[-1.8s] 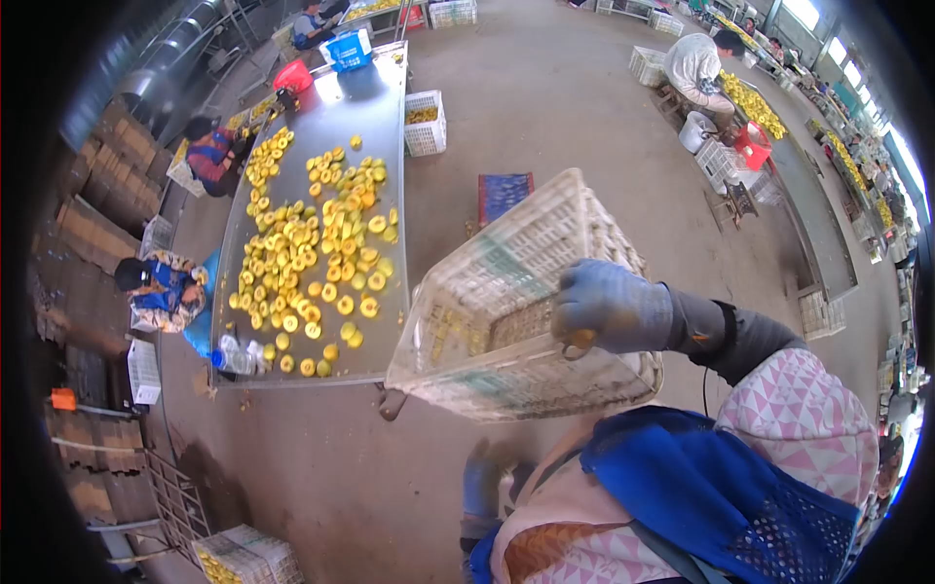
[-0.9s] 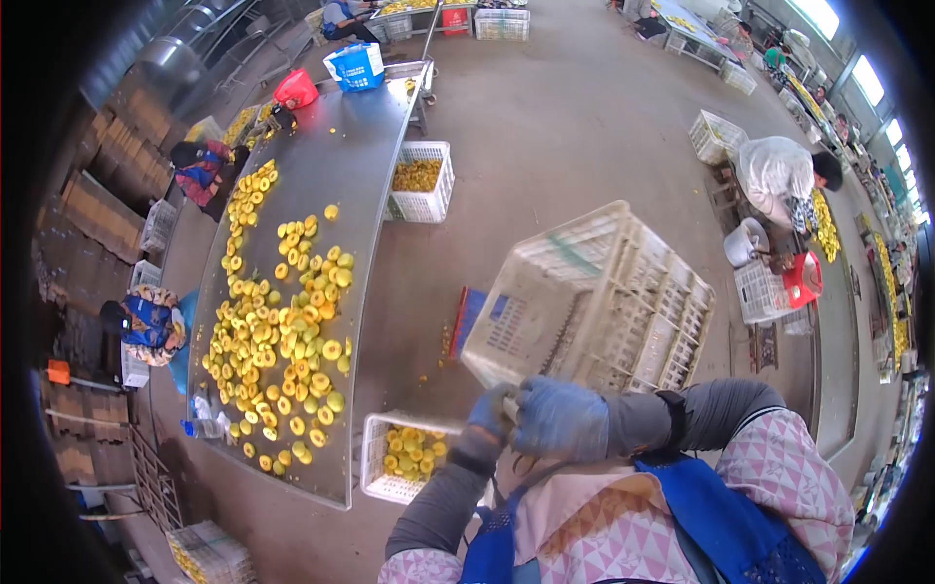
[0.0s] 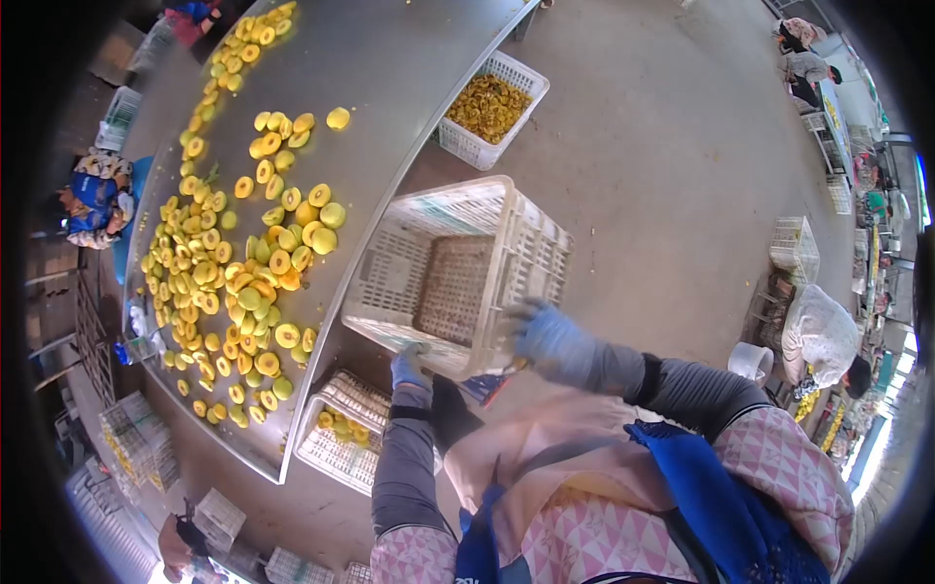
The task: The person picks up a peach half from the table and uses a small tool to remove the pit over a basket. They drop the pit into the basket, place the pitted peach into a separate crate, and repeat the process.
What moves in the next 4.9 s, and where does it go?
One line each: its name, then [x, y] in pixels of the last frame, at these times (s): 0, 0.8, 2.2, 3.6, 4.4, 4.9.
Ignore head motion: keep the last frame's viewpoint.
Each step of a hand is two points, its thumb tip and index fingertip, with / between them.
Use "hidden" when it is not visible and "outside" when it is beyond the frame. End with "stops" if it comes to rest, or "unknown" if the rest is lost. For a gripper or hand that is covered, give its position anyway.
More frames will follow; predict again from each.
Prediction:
white plastic crate: [456, 277] [390, 277] [424, 278] [378, 297] stops
small metal pitting tool: hidden [441, 229] hidden [380, 282] [308, 119] [232, 227]
left hand: [423, 346]/[418, 340] [370, 333]/[359, 324] [385, 323]/[384, 321] [366, 342]/[364, 339] [297, 361]/[294, 354] [226, 402]/[219, 407]
right hand: [524, 358]/[512, 348] [435, 231]/[439, 221] [435, 225]/[435, 216] [390, 285]/[386, 277] [308, 134]/[302, 117] [235, 235]/[227, 229]

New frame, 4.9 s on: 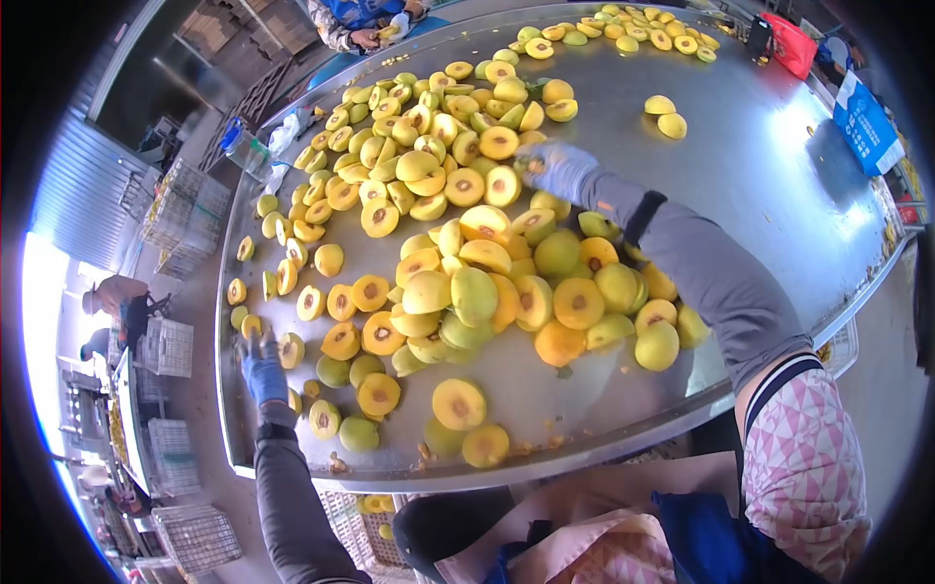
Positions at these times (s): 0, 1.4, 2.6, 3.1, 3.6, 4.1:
small metal pitting tool: [532, 164] [533, 251] hidden hidden [688, 532] [627, 535]
pile of peach halves: [489, 285] [507, 340] [484, 311] stops
yellow-green peach half: hidden [642, 228] [642, 228] [633, 229] [646, 531] [587, 535]
left hand: [270, 336]/[257, 327] [400, 280]/[410, 258] [594, 515]/[609, 493] [635, 533]/[647, 515] [614, 555]/[633, 490] [549, 529]/[600, 504]
right hand: [527, 177]/[519, 158] [529, 279]/[531, 263] [655, 279]/[658, 269] [637, 272]/[630, 246] [663, 562]/[656, 532] [623, 555]/[624, 530]

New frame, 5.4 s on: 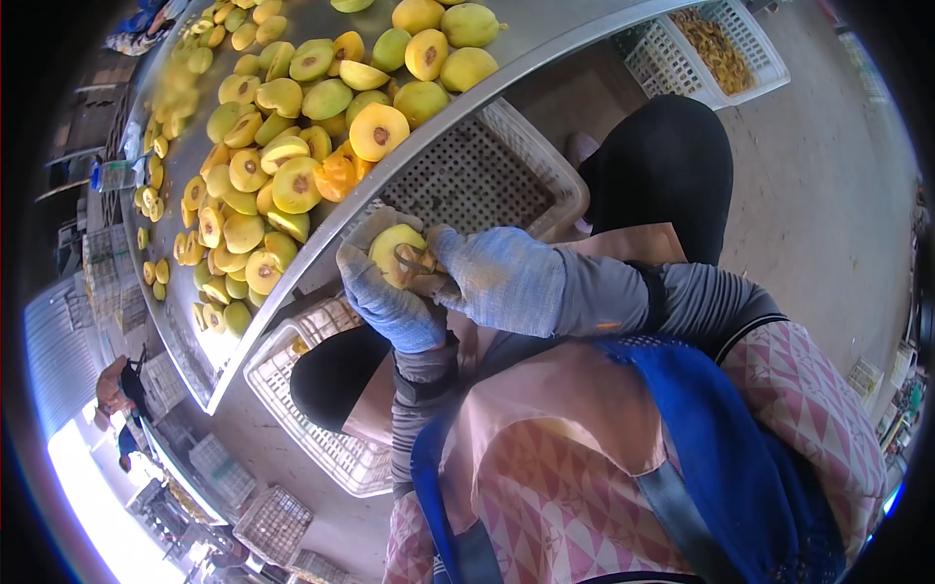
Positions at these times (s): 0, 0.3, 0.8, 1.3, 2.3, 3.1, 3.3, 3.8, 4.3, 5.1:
small metal pitting tool: [421, 261] [423, 262] [420, 251] [419, 258] [419, 271] [419, 256] [427, 251] [440, 228] [424, 221] [409, 232]
yellow-green peach half: [399, 254] [404, 252] [403, 248] [403, 249] [414, 248] [328, 331] [252, 418] hidden hidden hidden
yellow-green peach half: [298, 184] [298, 184] [298, 184] [298, 184] [298, 184] [298, 184] [298, 184] [292, 182] [311, 217] [386, 238]
left hand: [333, 262]/[380, 217] [345, 248]/[394, 215] [345, 236]/[393, 209] [341, 245]/[392, 209] [364, 234]/[407, 211] [295, 336]/[287, 301] [229, 411]/[237, 391] [294, 201]/[267, 176] [305, 202]/[302, 198] [315, 247]/[357, 201]
right hand: [434, 299]/[444, 249] [432, 294]/[443, 253] [430, 283]/[451, 247] [425, 291]/[442, 254] [424, 304]/[443, 305] [437, 267]/[438, 242] [458, 263]/[444, 236] [468, 241]/[470, 223] [442, 237]/[453, 217] [425, 260]/[439, 231]

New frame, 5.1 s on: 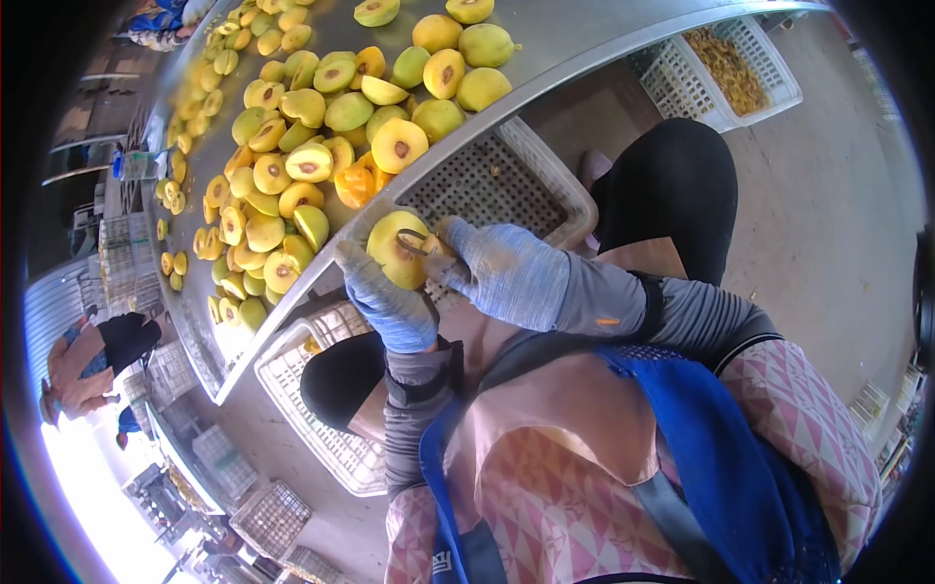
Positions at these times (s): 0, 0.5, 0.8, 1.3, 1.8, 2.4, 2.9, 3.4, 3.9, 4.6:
small metal pitting tool: [421, 244] [428, 230] [444, 188] [427, 245] [425, 257] [432, 259] [443, 257] [449, 260] [445, 255] [422, 228]
yellow-green peach half: [399, 248] [391, 237] [427, 220] [396, 250] [406, 257] [418, 246] [431, 232] [277, 364] hidden hidden
yellow peach half: [308, 162] [308, 162] [308, 162] [308, 162] [308, 162] [308, 162] [308, 162] [308, 162] [311, 162] [393, 244]
left hand: [333, 253]/[374, 212] [328, 246]/[364, 196] [446, 245]/[400, 187] [338, 244]/[387, 202] [344, 258]/[396, 213] [354, 236]/[410, 210] [400, 217]/[411, 204] [250, 353]/[262, 338] [298, 191]/[281, 159] [349, 224]/[389, 200]
right hand: [434, 271]/[449, 244] [433, 252]/[443, 241] [449, 204]/[442, 211] [436, 270]/[451, 242] [433, 279]/[446, 259] [440, 289]/[457, 268] [437, 261]/[440, 262] [466, 271]/[473, 253] [458, 270]/[475, 251] [436, 251]/[446, 232]

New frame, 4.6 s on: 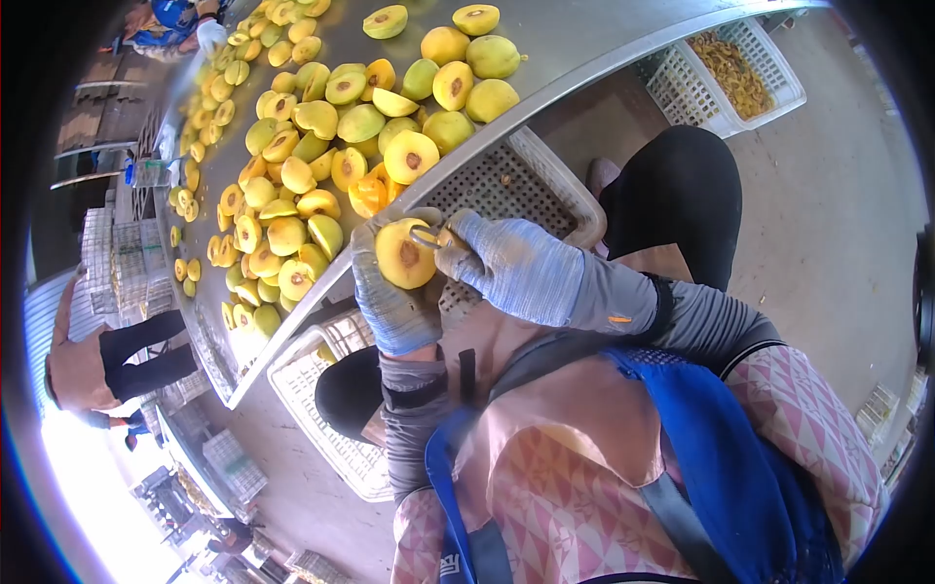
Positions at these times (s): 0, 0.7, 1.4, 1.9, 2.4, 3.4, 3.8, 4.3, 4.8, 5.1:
small metal pitting tool: [434, 238] [438, 259] [445, 269] [455, 263] [465, 256] [437, 236] [438, 253] [472, 255] [466, 261] [458, 250]
yellow peach half: [406, 253] [423, 250] [435, 252] [354, 314] [307, 360] hidden hidden hidden hidden hidden
yellow peach half: [278, 210] [278, 210] [278, 210] [278, 210] [278, 210] [415, 244] [425, 247] [427, 249] hidden hidden
yellow peach half: [298, 175] [298, 175] [298, 175] [298, 175] [298, 175] [298, 175] [298, 175] [298, 175] [298, 175] [282, 163]
left hand: [363, 234]/[402, 211] [373, 231]/[407, 211] [413, 228]/[419, 217] [298, 305]/[329, 277] [266, 264]/[250, 243] [380, 238]/[402, 208] [382, 235]/[419, 214] [372, 235]/[418, 218] [270, 347]/[254, 338] [319, 177]/[291, 148]
right hand: [447, 260]/[457, 241] [450, 286]/[462, 253] [456, 282]/[469, 271] [473, 275]/[463, 259] [483, 271]/[478, 248] [451, 264]/[458, 240] [458, 271]/[468, 246] [480, 242]/[484, 286] [482, 268]/[486, 258] [477, 267]/[479, 247]

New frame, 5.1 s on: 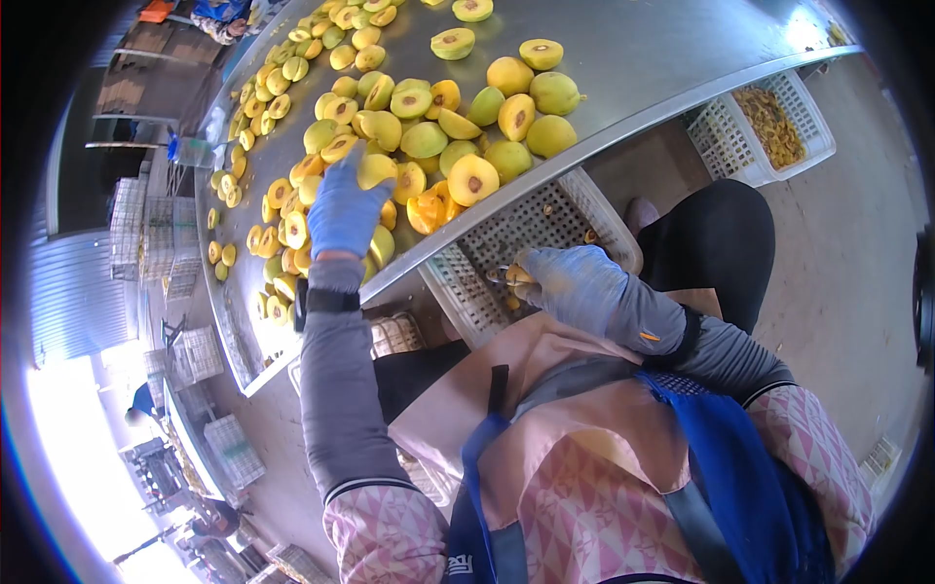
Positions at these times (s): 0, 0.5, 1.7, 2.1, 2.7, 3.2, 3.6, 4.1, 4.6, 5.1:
small metal pitting tool: [510, 274] [492, 266] [495, 280] [504, 287] [505, 290] [511, 279] [502, 246] [505, 255] [507, 271] [540, 278]
yellow peach half: [375, 171] [427, 251] [483, 264] [492, 266] [352, 354] hidden hidden hidden hidden hidden
orange-yellow peach half: [383, 213] [383, 213] [383, 213] [383, 213] [383, 213] [383, 213] [388, 207] [480, 257] [493, 260] [505, 252]
left hand: [381, 186]/[355, 154] [389, 236]/[428, 206] [430, 244]/[475, 233] [463, 244]/[480, 234] [312, 341]/[339, 325] [362, 223]/[340, 198] [404, 211]/[383, 190] [433, 246]/[464, 222] [458, 238]/[477, 224] [465, 233]/[490, 217]
right hand: [526, 293]/[530, 274] [508, 289]/[516, 264] [506, 301]/[521, 282] [510, 298]/[506, 294] [527, 304]/[516, 277] [531, 292]/[532, 276] [514, 276]/[526, 258] [513, 284]/[526, 262] [523, 298]/[529, 271] [547, 269]/[540, 294]

